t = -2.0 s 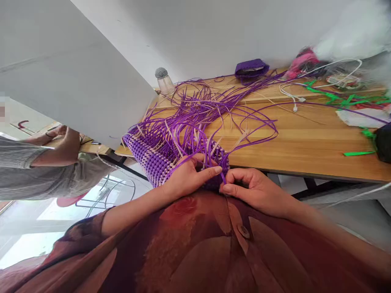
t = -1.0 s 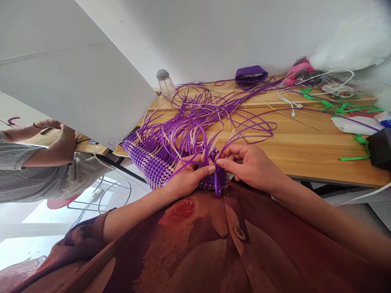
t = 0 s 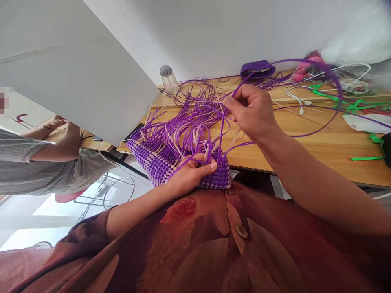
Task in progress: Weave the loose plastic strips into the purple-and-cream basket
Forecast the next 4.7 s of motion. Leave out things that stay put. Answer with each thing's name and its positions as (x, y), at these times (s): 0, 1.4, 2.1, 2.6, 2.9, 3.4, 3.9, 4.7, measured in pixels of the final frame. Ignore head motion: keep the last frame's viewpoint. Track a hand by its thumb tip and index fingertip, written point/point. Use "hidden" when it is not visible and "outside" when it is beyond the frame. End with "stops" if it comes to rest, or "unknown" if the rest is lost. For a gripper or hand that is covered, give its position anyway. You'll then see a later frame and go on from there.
long purple plastic strip: (231, 98) (215, 154) (249, 124) (270, 105) (221, 140) (222, 141) (229, 145) (222, 166)
left hand: (219, 165)/(215, 166) (226, 171)/(222, 160) (230, 167)/(226, 165) (229, 164)/(225, 161) (228, 163)/(221, 159) (227, 164)/(220, 158) (225, 162)/(224, 160) (226, 165)/(224, 162)
right hand: (225, 97)/(235, 106) (217, 158)/(221, 158) unknown

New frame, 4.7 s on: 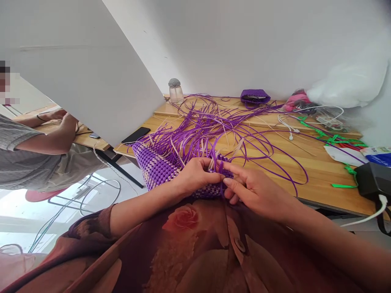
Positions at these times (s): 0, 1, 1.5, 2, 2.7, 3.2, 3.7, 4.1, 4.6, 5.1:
long purple plastic strip: (222, 179) (239, 207) (235, 207) (222, 180) (224, 179) (227, 181) (228, 179) (241, 207) (255, 174) (272, 132)
left hand: (226, 178)/(224, 175) (228, 181)/(223, 179) (226, 181)/(220, 168) (224, 179)/(220, 173) (232, 174)/(222, 176) (233, 178)/(223, 180) (233, 174)/(225, 179) (231, 170)/(222, 175) (230, 180)/(223, 180) (229, 177)/(219, 177)
right hand: (226, 183)/(216, 165) (220, 166)/(217, 170) (237, 167)/(235, 173) (230, 179)/(228, 183) (229, 179)/(234, 190) (230, 180)/(234, 188) (234, 182)/(235, 187) (228, 189)/(222, 188) (218, 171)/(223, 178) (317, 110)/(300, 130)

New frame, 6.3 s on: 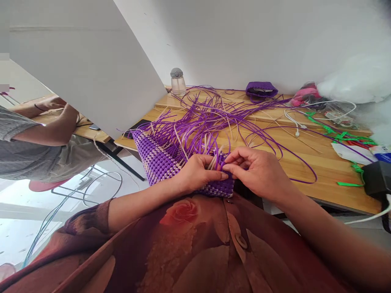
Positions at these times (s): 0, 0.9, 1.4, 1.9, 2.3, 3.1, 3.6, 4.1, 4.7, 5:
long purple plastic strip: (225, 165) (219, 161) (307, 106) (246, 143) (219, 160) (218, 171) (217, 178) (215, 179) (217, 181) (218, 178)
left hand: (231, 177)/(225, 174) (228, 175)/(221, 175) (235, 175)/(222, 174) (232, 173)/(220, 172) (231, 176)/(225, 172) (223, 171)/(217, 168) (219, 176)/(213, 172) (218, 175)/(211, 173) (223, 179)/(215, 175) (221, 174)/(210, 170)
right hand: (224, 167)/(225, 166) (222, 165)/(224, 169) (221, 133)/(219, 126) unknown

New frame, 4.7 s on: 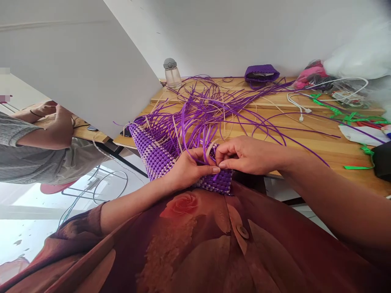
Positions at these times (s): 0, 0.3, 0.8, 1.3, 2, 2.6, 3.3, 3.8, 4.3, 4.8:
purple-and-cream woven basket: (174, 157) (173, 157) (172, 157) (171, 158) (171, 155) (172, 157) (176, 158) (182, 156) stops
long purple plastic strip: (216, 173) (218, 170) (218, 176) (219, 175) (215, 171) (238, 123) (253, 115) (262, 117) (240, 126) (236, 134)
left hand: (222, 170)/(214, 167) (220, 166)/(209, 163) (219, 162)/(207, 161) (216, 161)/(210, 161) (218, 157)/(214, 162) (220, 159)/(215, 166) (212, 163)/(211, 152) (225, 161)/(214, 156) (227, 160)/(218, 155) (229, 158)/(221, 157)
right hand: (223, 165)/(223, 170) (223, 171)/(220, 165) (222, 184)/(224, 186) (219, 182)/(223, 185) (221, 164)/(221, 170) (232, 118)/(239, 123) (252, 109)/(258, 114) (265, 112)/(278, 125) (227, 137)/(233, 142) (246, 131)/(231, 128)

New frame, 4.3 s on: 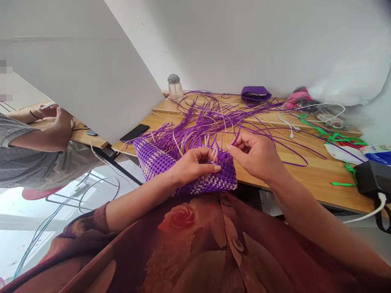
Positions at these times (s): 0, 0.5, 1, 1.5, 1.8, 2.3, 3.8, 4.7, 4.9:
long purple plastic strip: (236, 141) (232, 148) (223, 166) (216, 161) (240, 177) (221, 162) (224, 186) (220, 190) (234, 174)
left hand: (224, 172)/(215, 167) (226, 171)/(219, 169) (225, 168)/(220, 169) (226, 172)/(218, 173) (224, 170)/(217, 169) (226, 178)/(217, 173) (225, 171)/(215, 176) (223, 165)/(211, 175) (221, 164)/(211, 174)
right hand: (224, 150)/(230, 155) (242, 147)/(228, 143) (223, 179)/(216, 158) (227, 158)/(209, 158) (236, 159)/(228, 161) (225, 157)/(222, 159) (230, 187)/(233, 196) (220, 178)/(212, 178) (219, 161)/(221, 165)

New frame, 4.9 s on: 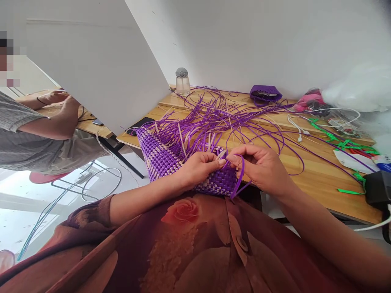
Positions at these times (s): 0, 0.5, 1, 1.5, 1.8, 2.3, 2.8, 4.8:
long purple plastic strip: (241, 173) (239, 172) (253, 160) (260, 171) (232, 176) (232, 184) (227, 170) hidden
left hand: (228, 161)/(217, 171) (230, 172)/(218, 171) (228, 173)/(217, 172) (228, 173)/(216, 172) (229, 178)/(216, 175) (228, 178)/(216, 174) (228, 177)/(216, 174) (235, 170)/(218, 169)
right hand: (227, 158)/(228, 162) (226, 158)/(227, 159) (239, 136)/(240, 144) (262, 154)/(258, 153) (234, 176)/(236, 180) (238, 190)/(237, 193) (224, 171)/(226, 171) unknown

